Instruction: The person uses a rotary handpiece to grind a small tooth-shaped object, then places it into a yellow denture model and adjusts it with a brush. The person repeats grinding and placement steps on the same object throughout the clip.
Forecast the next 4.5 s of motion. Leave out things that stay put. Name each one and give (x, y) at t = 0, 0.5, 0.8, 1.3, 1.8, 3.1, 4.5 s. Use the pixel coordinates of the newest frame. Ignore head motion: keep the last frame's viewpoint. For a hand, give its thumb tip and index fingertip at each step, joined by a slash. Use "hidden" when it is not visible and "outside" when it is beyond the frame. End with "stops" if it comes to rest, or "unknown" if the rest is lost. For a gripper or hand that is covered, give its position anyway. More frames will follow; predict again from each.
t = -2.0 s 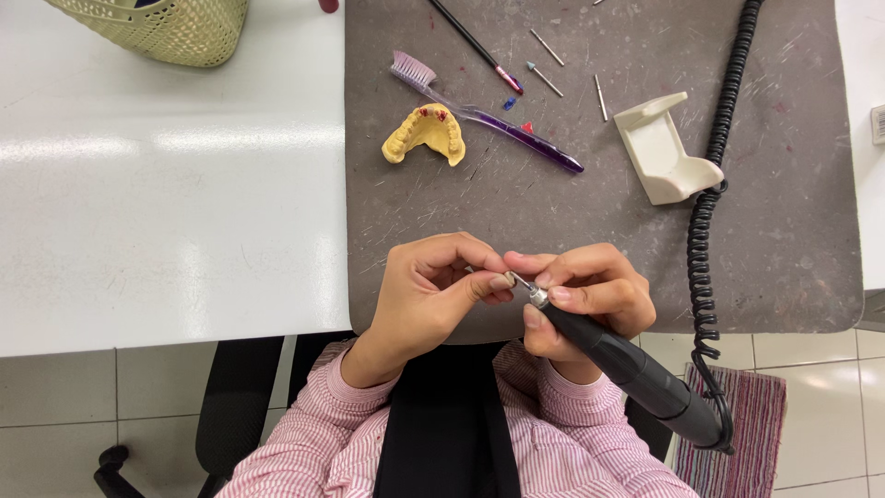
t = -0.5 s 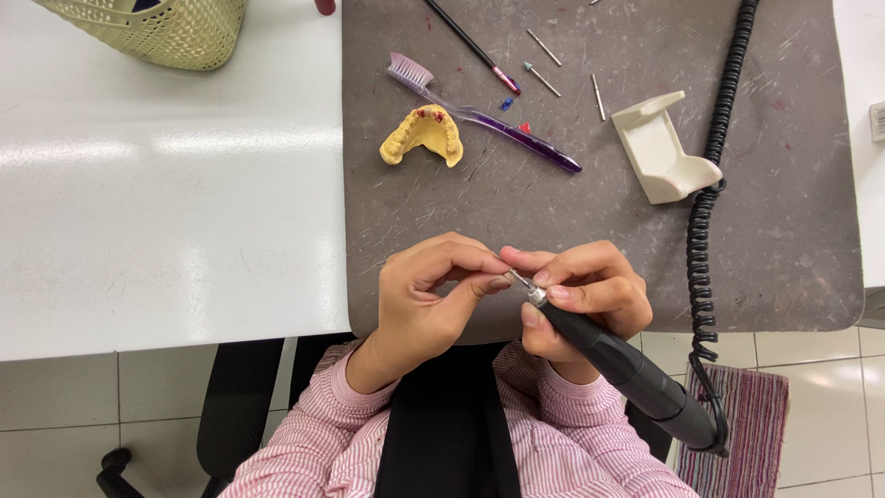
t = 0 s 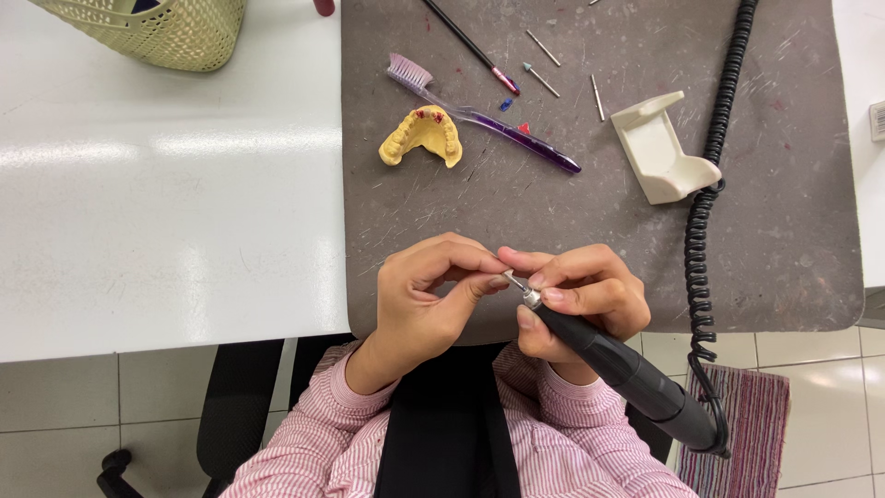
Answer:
black rotary handpiece: (624, 369) (624, 368) (627, 363) (626, 369) (654, 357) (693, 124) (693, 124)
small tooth-shaped piece: (507, 274) (508, 271) (508, 273) (508, 275) (507, 269) (492, 236) (499, 216)
left hand: (499, 277)/(499, 272) (498, 273)/(498, 268) (500, 275)/(499, 269) (499, 279)/(500, 272) (497, 276)/(501, 268) (481, 250)/(483, 241) (485, 232)/(485, 221)
right hand: (520, 304)/(549, 288) (519, 298)/(548, 285) (525, 290)/(558, 279) (527, 304)/(555, 290) (568, 289)/(592, 271) outside (514, 237)/(500, 210)

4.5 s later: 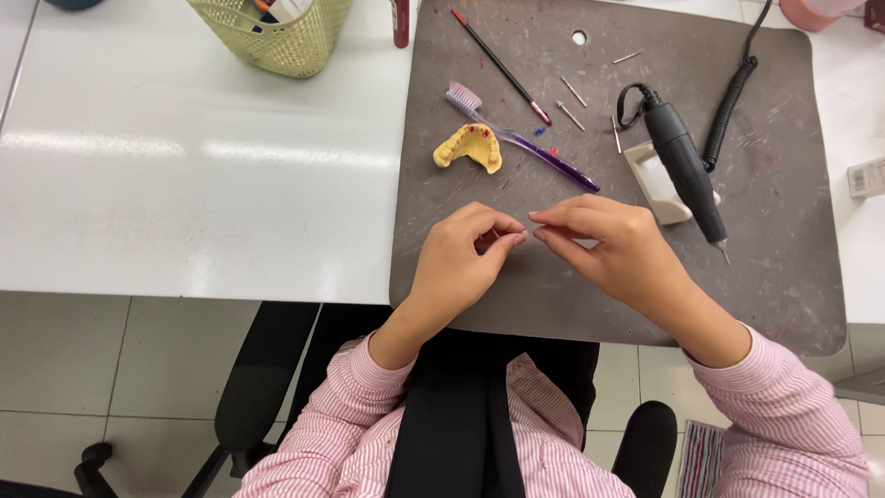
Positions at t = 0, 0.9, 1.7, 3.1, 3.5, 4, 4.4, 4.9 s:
small tooth-shaped piece: (526, 232) (535, 253) (464, 129) (468, 134) (469, 129) (473, 123) (475, 128) (479, 134)
yellow denture model: (469, 145) (469, 145) (469, 154) (471, 150) (474, 144) (476, 142) (478, 136) (474, 124)
left hand: (518, 236)/(518, 228) (515, 244)/(515, 210) (452, 151)/(446, 138) (458, 149)/(447, 136) (463, 143)/(451, 138) (459, 123)/(461, 136) (471, 132)/(479, 119) (475, 143)/(473, 102)
right hand: (544, 235)/(535, 213) (542, 260)/(542, 247) (471, 140)/(467, 121) (505, 133)/(481, 133) (510, 120)/(496, 111) (497, 139)/(496, 131) (502, 136)/(502, 121) (488, 139)/(501, 106)

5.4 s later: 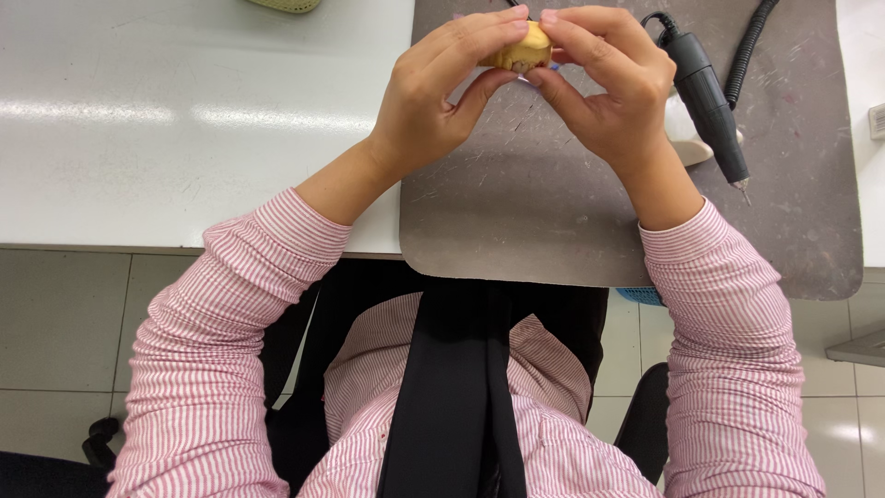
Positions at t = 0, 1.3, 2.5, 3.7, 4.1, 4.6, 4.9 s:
small tooth-shaped piece: (520, 66) (507, 77) (555, 77) (533, 94) (520, 100) stops
yellow denture model: (519, 47) (509, 64) (509, 72) (501, 69) (509, 78) stops
left hand: (515, 73)/(523, 28) (502, 84)/(499, 54) (502, 87)/(485, 66) (509, 104)/(504, 50) (518, 115)/(508, 59) (516, 111)/(502, 63) (515, 111)/(500, 61)
right hand: (521, 68)/(542, 20) (527, 79)/(531, 40) (575, 67)/(562, 49) (553, 93)/(537, 88) (539, 100)/(524, 97) stops

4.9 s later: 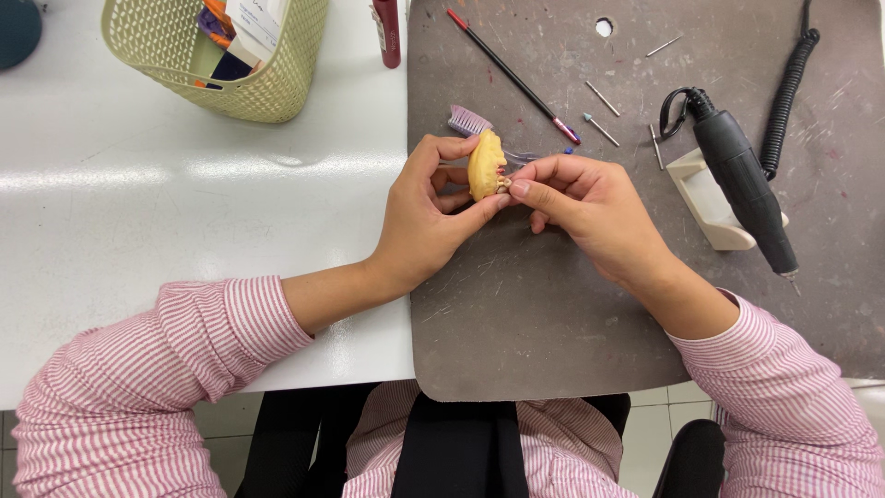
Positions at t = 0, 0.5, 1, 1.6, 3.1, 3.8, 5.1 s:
small tooth-shaped piece: (506, 183) (514, 187) (507, 187) (508, 187) (529, 175) (543, 166) (537, 179)
left hand: (500, 200)/(479, 147) (504, 206)/(486, 147) (503, 197)/(481, 145) (503, 200)/(481, 147) (502, 206)/(481, 125) (497, 206)/(480, 126) (497, 211)/(472, 140)
right hand: (524, 190)/(512, 183) (531, 191)/(520, 186) (529, 189)/(518, 176) (528, 190)/(523, 177) (547, 173)/(532, 165) (563, 159)/(543, 162) (555, 177)/(533, 166)

